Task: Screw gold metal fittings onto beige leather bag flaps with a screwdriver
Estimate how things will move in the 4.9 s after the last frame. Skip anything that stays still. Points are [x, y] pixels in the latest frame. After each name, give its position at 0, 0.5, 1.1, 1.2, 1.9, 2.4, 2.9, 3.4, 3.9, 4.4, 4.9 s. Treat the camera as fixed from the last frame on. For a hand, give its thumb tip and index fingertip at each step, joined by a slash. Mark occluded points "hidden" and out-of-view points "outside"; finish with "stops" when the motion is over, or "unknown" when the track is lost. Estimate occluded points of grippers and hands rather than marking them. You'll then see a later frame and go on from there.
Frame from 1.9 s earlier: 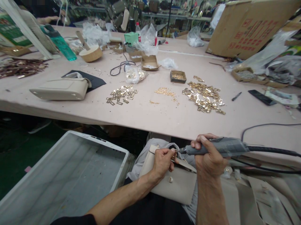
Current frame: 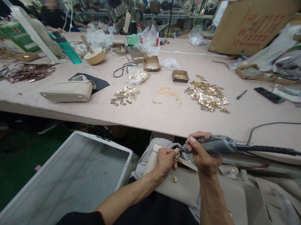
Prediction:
grey electric screwdriver: [213, 146] [200, 141] [236, 142] [237, 144] [204, 112] [188, 103] [183, 101] [184, 102] [185, 102] [186, 102] [221, 147]
beige leather bag: [173, 177] [172, 177] [171, 177] [172, 177] [163, 172] [154, 162] [151, 158] [151, 158] [152, 160] [152, 161] [169, 170]
left hand: [178, 149]/[181, 159] [179, 153]/[181, 161] [181, 155]/[183, 158] [182, 156]/[184, 158] [180, 154]/[181, 158] [177, 150]/[178, 153] [174, 146]/[176, 150] [175, 146]/[177, 150] [176, 148]/[177, 151] [175, 149]/[178, 152] [178, 150]/[180, 150]
right hand: [190, 138]/[193, 138] [180, 140]/[184, 138] [224, 139]/[226, 133] [225, 139]/[227, 134] [202, 104]/[205, 106] [186, 97]/[189, 98] [181, 95]/[183, 97] [182, 95]/[184, 97] [183, 95]/[186, 97] [186, 96]/[188, 97] [211, 140]/[214, 137]

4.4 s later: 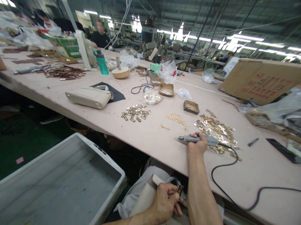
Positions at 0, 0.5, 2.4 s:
grey electric screwdriver: [199, 140] [245, 221] hidden
beige leather bag: [151, 202] outside outside
left hand: [182, 196]/[184, 200] [185, 198]/[186, 197] [184, 208]/[187, 206]
right hand: [200, 133]/[201, 135] [232, 204]/[235, 201] unknown

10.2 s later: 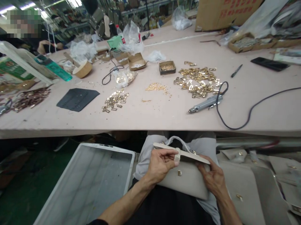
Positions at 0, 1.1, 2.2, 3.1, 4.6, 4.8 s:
beige leather bag: [182, 173] [176, 159] [171, 155] [168, 165] stops
gold metal plate fitting: hidden hidden hidden [177, 103] [173, 157] [173, 157]
left hand: [182, 165]/[178, 153] [173, 142]/[173, 153] [169, 157]/[166, 152] [171, 160]/[168, 158] [174, 156]/[175, 157] [174, 156]/[174, 157]
right hand: [198, 162]/[198, 157] [194, 157]/[193, 154] [202, 93]/[201, 92] [180, 105]/[178, 103] [173, 153]/[174, 151] [173, 154]/[174, 151]

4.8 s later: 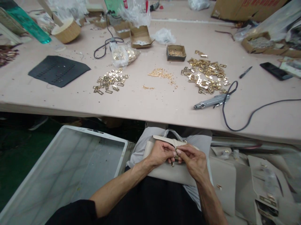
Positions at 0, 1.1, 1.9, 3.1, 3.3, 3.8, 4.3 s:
beige leather bag: [171, 162] [173, 162] [173, 164] [173, 164] [173, 164] [174, 166] [177, 167]
gold metal plate fitting: [177, 154] [179, 158] [178, 159] [179, 157] [179, 159] [182, 155] [187, 149]
left hand: [180, 154]/[176, 154] [186, 151]/[178, 155] [187, 152]/[179, 156] [185, 151]/[178, 155] [186, 151]/[177, 153] [181, 150]/[177, 152] [187, 154]/[188, 148]
right hand: [178, 152]/[177, 148] [179, 158]/[179, 161] [180, 160]/[179, 157] [179, 161]/[181, 157] [179, 163]/[182, 157] [187, 159]/[183, 156] [188, 152]/[187, 152]

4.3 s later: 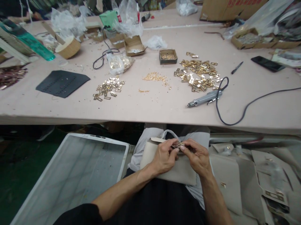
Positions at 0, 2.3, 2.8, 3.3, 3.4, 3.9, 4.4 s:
beige leather bag: [170, 162] [133, 152] [132, 153] [131, 154] [138, 158] [158, 160] [165, 164]
gold metal plate fitting: [179, 145] hidden hidden hidden hidden [166, 141] [172, 146]
gold rectangular frame fitting: hidden hidden hidden [95, 96] [109, 100] [171, 141] [173, 146]
left hand: [178, 149]/[181, 144] [158, 147]/[155, 147] unknown
right hand: [181, 147]/[180, 147] [123, 96]/[130, 96] [98, 94]/[100, 92] [93, 96]/[96, 92] [107, 99]/[110, 95] [173, 138]/[175, 135] [175, 142]/[175, 141]

